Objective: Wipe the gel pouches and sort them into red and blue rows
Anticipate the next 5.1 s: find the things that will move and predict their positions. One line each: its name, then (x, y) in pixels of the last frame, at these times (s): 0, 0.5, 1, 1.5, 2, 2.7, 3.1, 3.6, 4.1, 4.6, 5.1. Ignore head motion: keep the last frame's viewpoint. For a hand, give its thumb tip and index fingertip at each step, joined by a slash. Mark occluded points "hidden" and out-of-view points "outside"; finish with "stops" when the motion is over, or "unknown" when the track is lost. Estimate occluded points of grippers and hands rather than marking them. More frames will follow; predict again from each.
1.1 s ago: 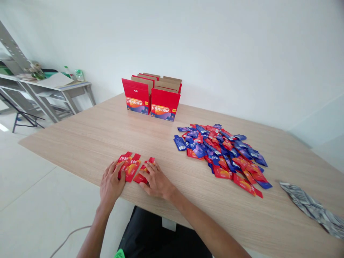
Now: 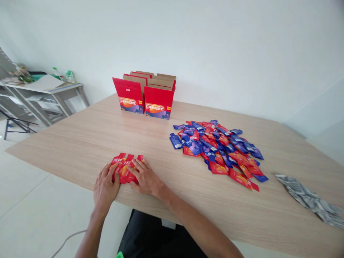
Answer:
red gel pouch: (116, 163) (116, 163) (116, 163) (116, 163) (116, 163) (116, 163) (116, 163) (111, 162) (98, 161) stops
red gel pouch: (125, 169) (125, 169) (125, 169) (125, 169) (125, 169) (125, 169) (125, 169) (119, 167) (106, 165) stops
red gel pouch: (134, 169) (134, 169) (135, 170) (135, 170) (135, 170) (135, 170) (135, 170) (130, 169) (116, 168) stops
red gel pouch: (189, 151) (189, 151) (189, 151) (183, 165) (181, 167) (148, 175) (143, 173) (138, 172) (125, 171) stops
left hand: (117, 171)/(118, 164) (117, 170)/(118, 164) (118, 170)/(117, 163) (118, 171)/(118, 163) (117, 170)/(117, 164) (122, 173)/(119, 164) (122, 173)/(120, 164) (123, 175)/(125, 165) (108, 171)/(111, 161) stops
right hand: (130, 184)/(128, 167) (129, 184)/(129, 165) (177, 158)/(180, 150) (182, 169)/(179, 162) (177, 174)/(178, 165) (145, 189)/(144, 174) (140, 188)/(139, 168) (135, 187)/(131, 171) (117, 187)/(116, 171) (134, 172)/(135, 173) (209, 169)/(212, 163)

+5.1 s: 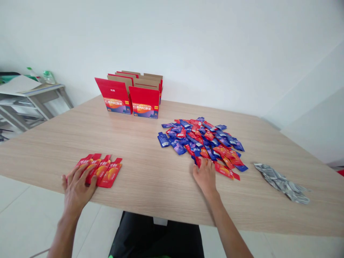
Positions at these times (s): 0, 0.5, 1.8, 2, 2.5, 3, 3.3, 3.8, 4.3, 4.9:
red gel pouch: (203, 162) (205, 163) (134, 179) (125, 177) (121, 176) stops
red gel pouch: (225, 171) (225, 171) (225, 171) (225, 171) (225, 171) (225, 171) (216, 177) (150, 181) (132, 177) (132, 177)
right hand: (196, 164)/(198, 158) (197, 172)/(203, 164) (130, 194)/(130, 180) (120, 192)/(121, 178) (121, 189)/(123, 168) (209, 169)/(217, 165) (204, 178)/(209, 174) (151, 194)/(146, 185) (129, 193)/(127, 185) (154, 173)/(152, 164)

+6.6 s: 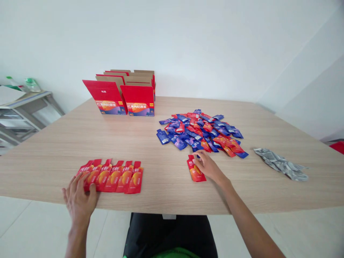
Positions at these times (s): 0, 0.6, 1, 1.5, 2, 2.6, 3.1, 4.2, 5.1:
red gel pouch: (195, 169) (193, 168) (191, 169) (182, 179) (170, 178) (101, 172) (86, 176) (90, 175) (90, 175)
left hand: (93, 181)/(90, 171) (93, 182)/(90, 171) (92, 182)/(90, 172) (92, 183)/(90, 173) (92, 184)/(90, 175) (73, 193)/(76, 179) (72, 193)/(79, 177) (79, 187)/(83, 176) (80, 187)/(83, 176)
right hand: (194, 160)/(192, 156) (199, 177)/(193, 173) (196, 178)/(190, 165) (184, 192)/(178, 182) (178, 188)/(168, 182) (100, 180)/(96, 171) (82, 189)/(83, 180) (199, 147)/(200, 141) (208, 146)/(204, 144)

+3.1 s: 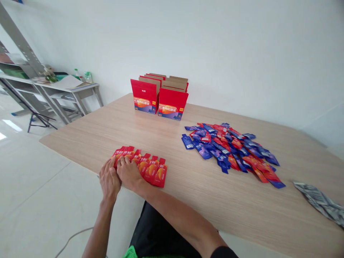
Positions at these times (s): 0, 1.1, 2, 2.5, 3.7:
red gel pouch: hidden hidden (247, 163) (263, 175) (133, 162)
left hand: (111, 168)/(116, 157) (117, 165)/(119, 157) (118, 164)/(119, 156) (118, 165)/(119, 157) (121, 166)/(121, 160)
right hand: (117, 167)/(118, 160) (225, 160)/(227, 154) (236, 162)/(231, 158) (258, 174)/(254, 171) (126, 172)/(128, 169)

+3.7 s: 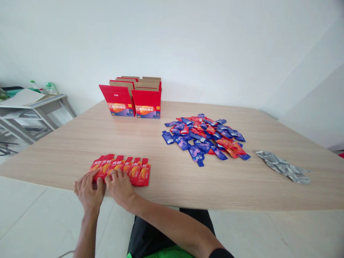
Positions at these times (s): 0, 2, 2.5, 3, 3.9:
red gel pouch: (114, 169) (106, 167) stops
red gel pouch: (226, 145) hidden (211, 144) (154, 158) (126, 169)
left hand: (99, 176)/(100, 171) (124, 183)/(128, 180) (122, 171)/(121, 165) (119, 173)/(119, 165) (118, 173)/(119, 166)

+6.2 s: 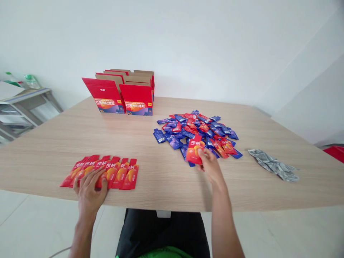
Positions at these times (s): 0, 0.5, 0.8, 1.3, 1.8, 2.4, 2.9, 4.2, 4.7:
red gel pouch: (195, 150) (120, 169) (117, 173) stops
red gel pouch: hidden hidden (220, 148) (220, 148) (220, 148) (219, 146) (222, 152) (98, 171) (88, 171)
left hand: (105, 177)/(107, 170) (103, 178)/(106, 171) (106, 178)/(105, 171) (105, 178)/(105, 171) (105, 177)/(105, 170) (105, 177)/(105, 170) (103, 177)/(104, 170) (101, 175)/(90, 169) (87, 171)/(80, 171)
right hand: (196, 148)/(199, 154) (117, 172)/(123, 171) (115, 176)/(125, 174) (116, 173)/(128, 173) (181, 138)/(181, 141) (219, 146)/(217, 144) (215, 148)/(219, 145) (158, 168)/(158, 158) (186, 168)/(187, 161)

